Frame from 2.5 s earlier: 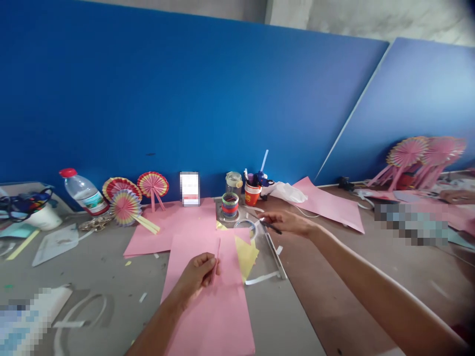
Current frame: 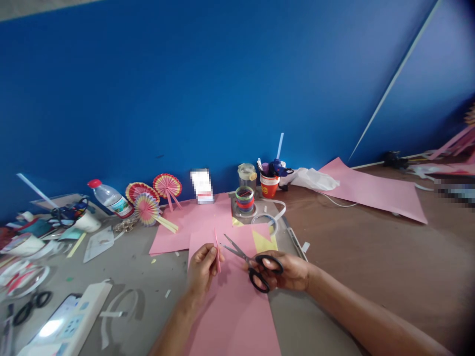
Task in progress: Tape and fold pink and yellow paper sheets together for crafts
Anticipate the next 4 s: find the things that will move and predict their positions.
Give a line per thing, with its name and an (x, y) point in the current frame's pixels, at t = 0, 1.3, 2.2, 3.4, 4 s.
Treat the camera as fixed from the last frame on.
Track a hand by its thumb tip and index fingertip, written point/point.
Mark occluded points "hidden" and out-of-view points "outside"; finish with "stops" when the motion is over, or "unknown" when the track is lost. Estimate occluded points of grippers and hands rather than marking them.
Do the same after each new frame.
black-handled scissors: (252, 263) (254, 263) (252, 264) (252, 255) (255, 253)
narrow pink paper strips: (217, 250) (220, 247) (221, 250) (228, 250) (226, 248)
left hand: (218, 246)/(219, 256) (221, 248)/(224, 256) (224, 248)/(226, 260) (229, 257)/(229, 262) (225, 255)/(226, 258)
right hand: (268, 263)/(251, 272) (269, 262)/(247, 271) (263, 264)/(248, 272) (262, 255)/(246, 259) (265, 256)/(251, 259)

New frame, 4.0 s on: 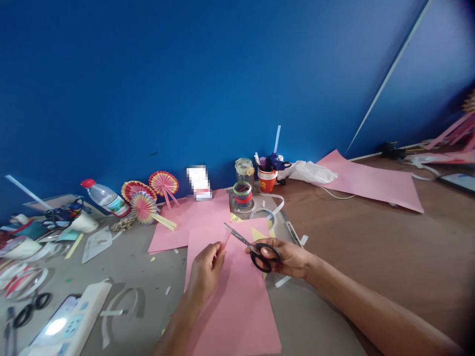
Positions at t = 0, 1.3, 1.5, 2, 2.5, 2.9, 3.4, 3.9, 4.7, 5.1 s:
black-handled scissors: (254, 248) (264, 224) (265, 229) (262, 224) (260, 221) (268, 229) stops
narrow pink paper strips: (224, 244) (208, 240) (207, 240) (200, 228) (194, 214) (193, 222) stops
pink paper sheet: (230, 289) (230, 289) (230, 289) (230, 289) (230, 289) (230, 289) (240, 291) (241, 290) (224, 266) (223, 266)
left hand: (224, 252)/(225, 254) (214, 241)/(215, 242) (212, 240)/(211, 247) (203, 225)/(205, 229) (194, 207)/(191, 206) (188, 256)/(188, 249) (201, 300)/(202, 284) (205, 301)/(205, 282) (198, 283)/(195, 267) (192, 292)/(190, 277)
right hand: (263, 251)/(249, 254) (270, 233)/(268, 220) (271, 235)/(268, 226) (267, 229)/(260, 221) (264, 236)/(254, 231) (255, 253)/(251, 251) (253, 275)/(250, 265) (255, 275)/(250, 263) (254, 321)/(242, 302) (252, 313)/(249, 308)

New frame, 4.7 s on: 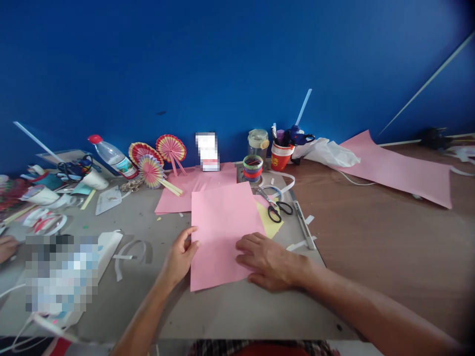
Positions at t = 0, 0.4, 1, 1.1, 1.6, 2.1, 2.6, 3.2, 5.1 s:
pink paper sheet: (226, 231) (226, 231) (228, 235) (229, 236) (232, 241) (221, 255) (219, 261) (227, 255) (246, 155)
left hand: (200, 243)/(198, 230) (194, 250)/(192, 238) (206, 305)/(211, 285) (205, 302)/(215, 291) (211, 299)/(214, 284) (185, 276)/(183, 279) (185, 273)/(185, 258) (184, 310)/(195, 277) (201, 170)/(199, 170)
right hand: (249, 279)/(239, 263) (248, 273)/(245, 269) (244, 277)/(249, 279) (243, 281)/(248, 282) (251, 313)/(244, 291) (251, 276)/(244, 264) (249, 280)/(243, 266) (268, 318)/(235, 277) (291, 158)/(287, 158)

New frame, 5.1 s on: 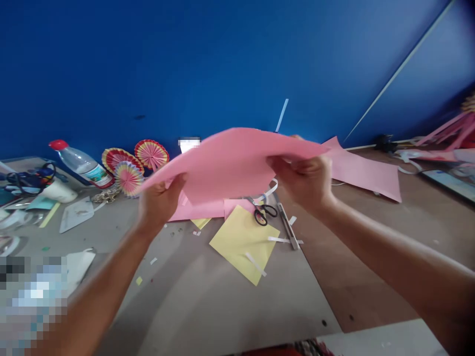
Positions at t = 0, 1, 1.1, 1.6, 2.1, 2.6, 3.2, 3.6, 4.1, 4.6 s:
pink paper sheet: (232, 164) (238, 242) (239, 242) (236, 238) (239, 236) stops
left hand: (186, 178)/(184, 177) (198, 267)/(202, 269) (201, 254)/(200, 248) (203, 250)/(209, 248) (210, 245)/(214, 246) (205, 225)/(204, 223) (208, 222)/(205, 222) stops
right hand: (275, 164)/(270, 165) (276, 251)/(283, 262) (273, 246)/(282, 256) (269, 232)/(273, 234) (273, 231)/(266, 222) (271, 232)/(265, 225) stops

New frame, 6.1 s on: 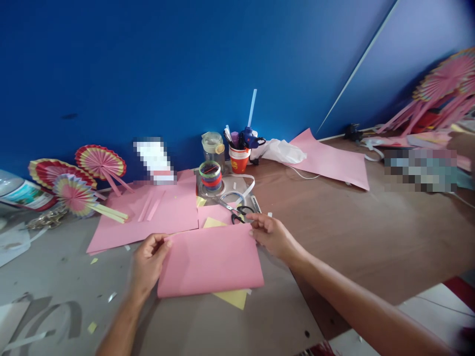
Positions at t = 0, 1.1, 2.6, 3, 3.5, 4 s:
pink paper sheet: (211, 260) (201, 254) (212, 253) (213, 252) (215, 250) (211, 252)
left hand: (173, 240)/(168, 242) (161, 237)/(158, 237) (170, 244)/(178, 238) (172, 243)/(177, 236) (173, 241)/(177, 240) (174, 240)/(177, 239)
right hand: (249, 232)/(244, 218) (238, 225)/(242, 226) (240, 223)/(240, 227) (238, 221)/(240, 222) (235, 230)/(229, 212) (210, 322)/(211, 265)

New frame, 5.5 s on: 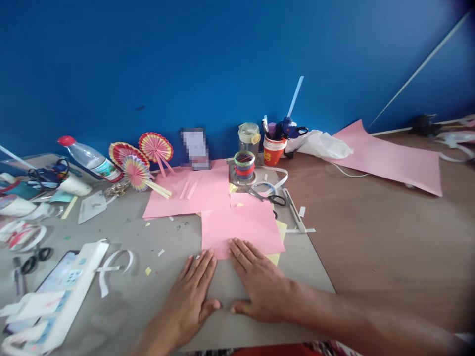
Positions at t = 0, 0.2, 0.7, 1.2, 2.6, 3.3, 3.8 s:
pink paper sheet: (240, 230) (241, 232) (237, 237) (241, 242) (234, 256) (232, 265) (229, 263)
left hand: (221, 307)/(218, 259) (205, 303)/(203, 262) (209, 218)/(210, 209) (216, 222)/(218, 217) (243, 218)/(247, 219) (246, 217)/(247, 226) (240, 218)/(243, 226)
right hand: (229, 311)/(227, 250) (230, 310)/(227, 251) (225, 319)/(224, 256) (273, 206)/(266, 184) (258, 212)/(257, 221) (253, 216)/(253, 225) (257, 205)/(247, 200)

